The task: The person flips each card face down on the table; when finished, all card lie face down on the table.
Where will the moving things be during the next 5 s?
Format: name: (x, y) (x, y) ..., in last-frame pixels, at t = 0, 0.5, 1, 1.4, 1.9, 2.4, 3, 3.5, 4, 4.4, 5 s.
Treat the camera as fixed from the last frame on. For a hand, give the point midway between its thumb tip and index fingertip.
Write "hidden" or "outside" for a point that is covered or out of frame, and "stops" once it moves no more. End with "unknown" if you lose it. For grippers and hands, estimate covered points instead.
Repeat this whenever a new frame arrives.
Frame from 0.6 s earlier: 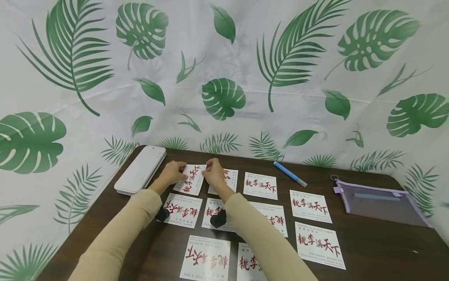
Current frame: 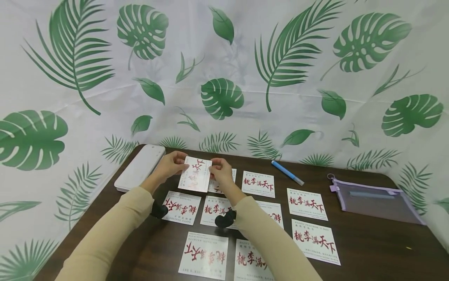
white card with red calligraphy: (195, 174) (200, 166) (195, 162) (196, 162) (187, 173) (184, 175) stops
left hand: (189, 161) (191, 153) (196, 148) (186, 161) (180, 172) (177, 175) (178, 176) (196, 167) (214, 170) (215, 173) (216, 173)
right hand: (212, 164) (201, 167) (205, 164) (209, 164) (201, 175) (199, 179) (200, 179) (233, 168) stops

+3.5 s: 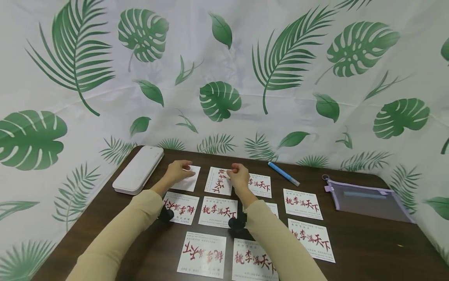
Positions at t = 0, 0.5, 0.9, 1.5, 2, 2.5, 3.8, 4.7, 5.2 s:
white card with red calligraphy: (219, 181) (219, 181) (219, 181) (219, 179) (219, 176) (223, 174) (223, 162) (216, 179) (216, 181)
left hand: (194, 168) (212, 171) (213, 173) (214, 174) (212, 168) (214, 161) (213, 161) (208, 178) (208, 181)
right hand: (230, 168) (234, 173) (234, 173) (233, 170) (233, 168) (235, 169) (236, 165) (230, 182) (229, 184)

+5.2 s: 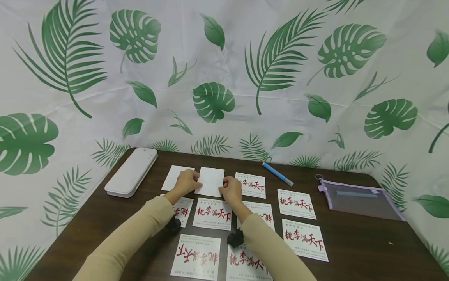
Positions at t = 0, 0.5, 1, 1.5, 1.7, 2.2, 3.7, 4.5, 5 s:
white card with red calligraphy: (250, 185) (250, 185) (250, 185) (251, 185) (251, 185) (251, 185) (247, 174) (248, 164) (247, 174)
left hand: (203, 182) (202, 182) (230, 176) (240, 177) (241, 178) (241, 178) (237, 163) (235, 161) (235, 175)
right hand: (224, 184) (228, 180) (262, 176) (266, 180) (266, 179) (266, 180) (250, 174) (262, 168) (263, 177)

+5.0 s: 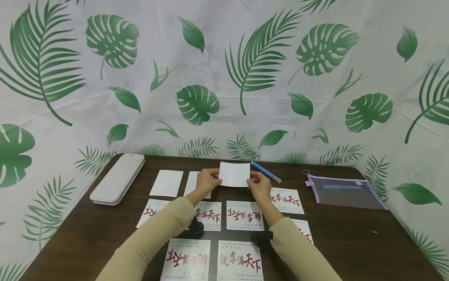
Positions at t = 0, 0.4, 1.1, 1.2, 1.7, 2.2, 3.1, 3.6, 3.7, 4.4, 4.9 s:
white card with red calligraphy: (234, 174) (234, 182) stops
white card with red calligraphy: (154, 213) (154, 213) (154, 213) (154, 213) (154, 213) (154, 213) (158, 215) (158, 215) (158, 215) (159, 210) (173, 185)
left hand: (223, 175) (223, 185) (220, 189) (221, 189) (220, 188) (188, 183) (151, 203) (151, 204) (151, 204) (153, 192) (162, 180)
right hand: (251, 176) (250, 183) (250, 186) (250, 186) (250, 185) (217, 180) (179, 206) (181, 206) (181, 206) (183, 196) (165, 197)

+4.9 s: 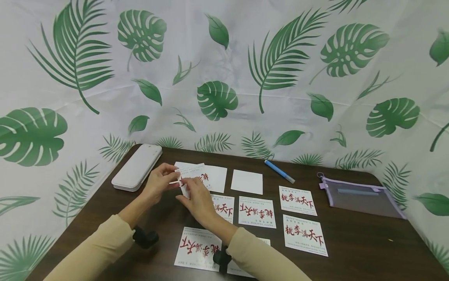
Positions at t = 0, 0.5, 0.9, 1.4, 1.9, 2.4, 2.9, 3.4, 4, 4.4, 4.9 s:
white card with red calligraphy: (192, 176) (189, 170) (186, 178) (172, 198) (169, 202) stops
left hand: (180, 172) (180, 163) (173, 178) (160, 196) (158, 200) (157, 200) (161, 197) (202, 199) (205, 200) (205, 200) (206, 191)
right hand: (182, 187) (201, 172) (203, 180) (190, 201) (188, 206) (188, 207) (201, 196) (232, 198) (233, 200) (233, 199) (235, 194)

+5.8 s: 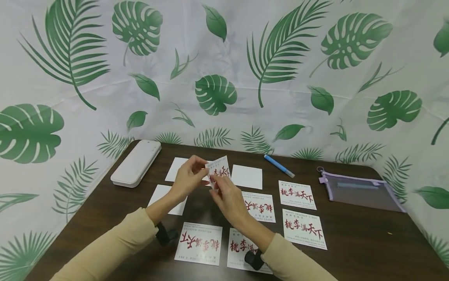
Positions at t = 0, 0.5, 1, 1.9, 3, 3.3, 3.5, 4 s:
white card with red calligraphy: (218, 171) (216, 175) (213, 194) (209, 203) stops
left hand: (211, 167) (201, 173) (198, 193) (195, 202) (221, 194) (236, 196) (240, 197) (243, 200)
right hand: (213, 183) (232, 176) (231, 197) (227, 206) (260, 194) (271, 198) (272, 200) (272, 201)

